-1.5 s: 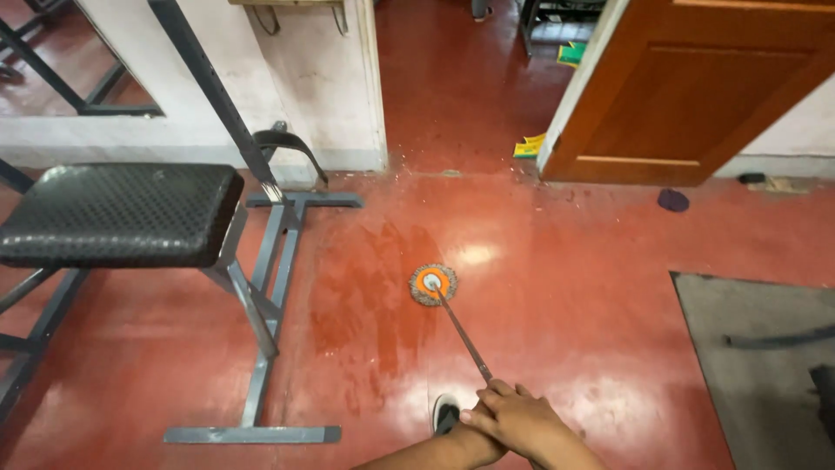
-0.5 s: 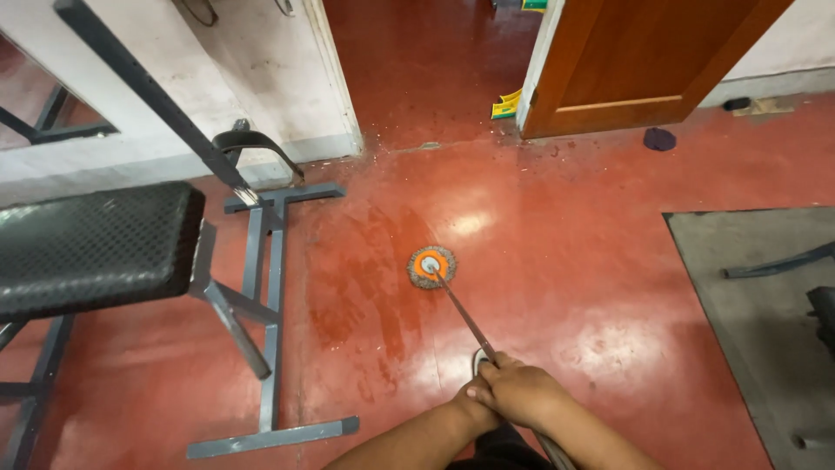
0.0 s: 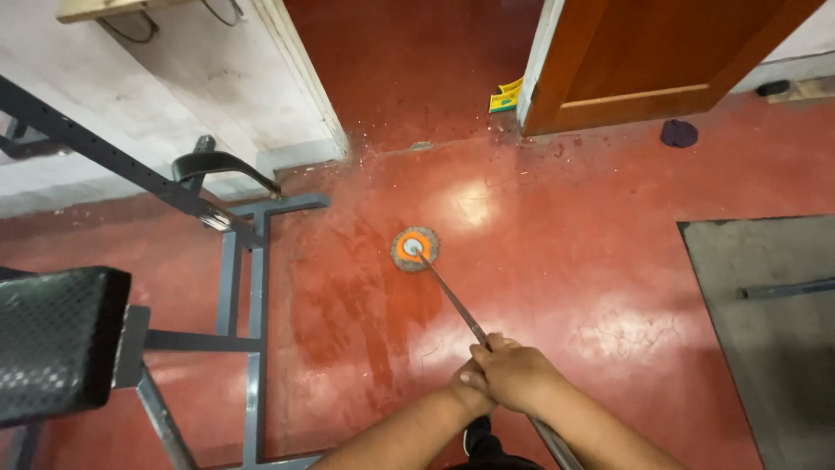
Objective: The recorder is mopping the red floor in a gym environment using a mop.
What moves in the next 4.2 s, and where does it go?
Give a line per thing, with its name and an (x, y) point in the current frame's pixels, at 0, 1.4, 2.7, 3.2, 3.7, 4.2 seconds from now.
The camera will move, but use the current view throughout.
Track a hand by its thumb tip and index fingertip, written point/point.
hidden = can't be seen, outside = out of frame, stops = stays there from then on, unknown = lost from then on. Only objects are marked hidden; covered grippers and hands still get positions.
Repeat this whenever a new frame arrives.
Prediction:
orange spin mop with metal handle: (470, 322) (486, 453) (523, 291) (518, 244) (575, 316) outside
left hand: (511, 378)/(516, 363) outside (559, 326)/(563, 313) (550, 290)/(545, 257) (610, 392)/(603, 330) outside
right hand: (464, 378)/(478, 353) outside (585, 330)/(566, 366) (567, 259)/(554, 291) (635, 351)/(618, 385) outside

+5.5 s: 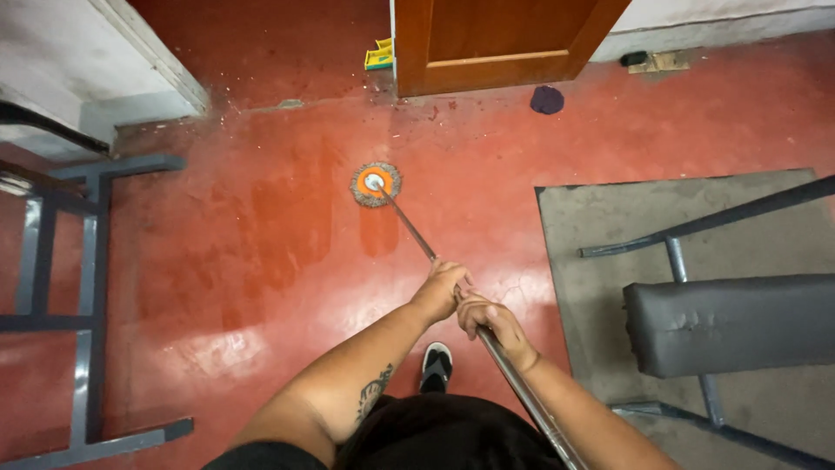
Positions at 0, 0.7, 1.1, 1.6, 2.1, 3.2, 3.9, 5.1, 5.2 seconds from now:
orange spin mop with metal handle: (438, 266) (491, 268) (485, 301) (453, 410) outside outside outside outside outside
left hand: (468, 293)/(470, 287) (509, 300)/(505, 298) (502, 326)/(499, 326) (481, 426)/(478, 423) outside outside outside outside outside
right hand: (490, 311)/(477, 340) (545, 311)/(531, 341) (526, 334)/(521, 367) (498, 469)/outside outside outside outside outside outside

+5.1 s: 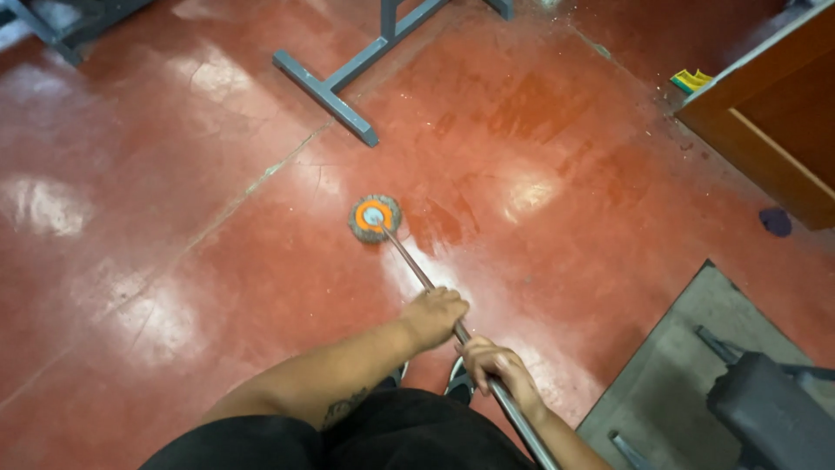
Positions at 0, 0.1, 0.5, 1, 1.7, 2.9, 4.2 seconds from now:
orange spin mop with metal handle: (438, 300) (432, 286) (419, 297) (404, 254) (379, 238) (354, 261) (377, 356)
left hand: (457, 327)/(462, 318) (452, 311)/(454, 301) (447, 361)/(452, 345) (427, 290)/(434, 280) (396, 277)/(405, 257) (392, 303)/(390, 278) (395, 397)/(395, 364)
right hand: (501, 356)/(492, 387) (488, 337)/(478, 367) (483, 348)/(469, 393) (448, 279)/(440, 316) (415, 261)/(411, 298) (412, 302)/(390, 325) (417, 412)/(395, 447)

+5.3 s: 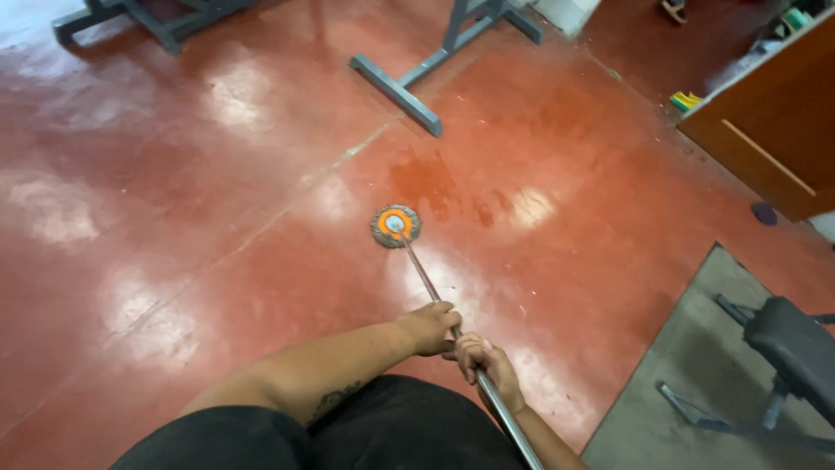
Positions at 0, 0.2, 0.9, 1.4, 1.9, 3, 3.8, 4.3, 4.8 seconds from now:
orange spin mop with metal handle: (444, 311) (421, 309) (419, 253) (429, 159) (429, 118) (355, 219) (362, 300) (413, 332) (436, 448)
left hand: (452, 348)/(456, 327) (434, 357)/(443, 339) (423, 298)/(430, 288) (430, 205)/(437, 198) (429, 149)/(434, 145) (363, 263)/(371, 253) (359, 349)/(362, 349) (400, 374)/(420, 349) outside
right hand: (490, 340)/(475, 376) (464, 345)/(446, 377) (452, 281)/(431, 310) (461, 169)/(442, 197) (450, 118)/(436, 145) (353, 230)/(348, 261) (358, 337)/(335, 370) (414, 347)/(393, 378) outside

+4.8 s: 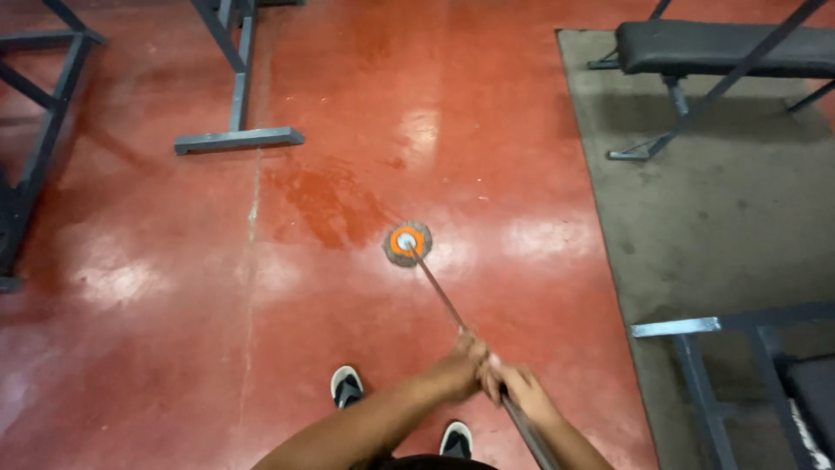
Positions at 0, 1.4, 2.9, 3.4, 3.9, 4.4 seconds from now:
orange spin mop with metal handle: (462, 326) (487, 276) (485, 209) (507, 208) (537, 226) (554, 227)
left hand: (487, 376)/(482, 346) (516, 312)/(504, 314) (504, 249)/(501, 242) (526, 263)/(524, 261) (552, 280)/(547, 280) (563, 288)/(565, 284)
right hand: (497, 356)/(497, 397) (555, 319)/(534, 356) (519, 222)/(508, 256) (549, 230)/(536, 266) (587, 256)/(565, 290) (593, 253)/(581, 286)

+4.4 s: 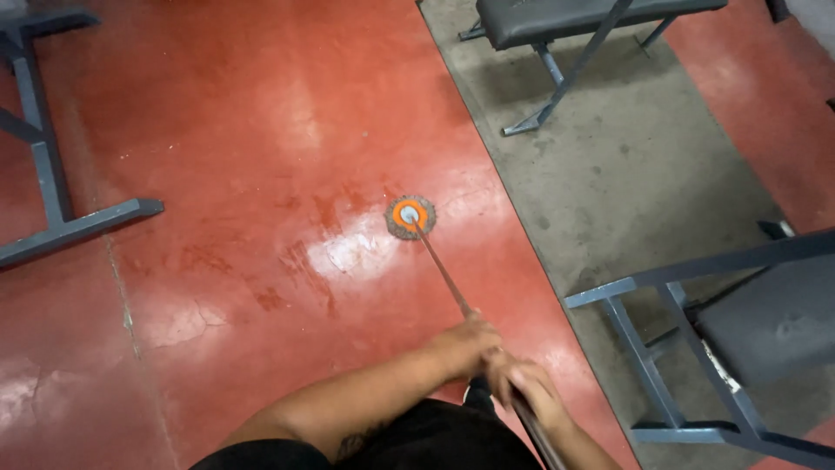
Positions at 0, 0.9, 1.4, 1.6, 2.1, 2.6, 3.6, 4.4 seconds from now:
orange spin mop with metal handle: (467, 311) (579, 284) (555, 247) (578, 256) (593, 252) (577, 270) (453, 364) (545, 410)
left hand: (492, 364)/(492, 358) (607, 332)/(606, 336) (559, 272)/(559, 273) (595, 290)/(595, 301) (607, 286)/(606, 286) (605, 312)/(607, 311) (492, 392)/(489, 380) (592, 444)/(589, 438)
right hand: (515, 367)/(511, 402) (657, 305)/(640, 348) (609, 249)/(588, 282) (628, 270)/(611, 304) (643, 268)/(635, 298) (629, 305)/(634, 330) (488, 400)/(507, 415) (613, 444)/outside

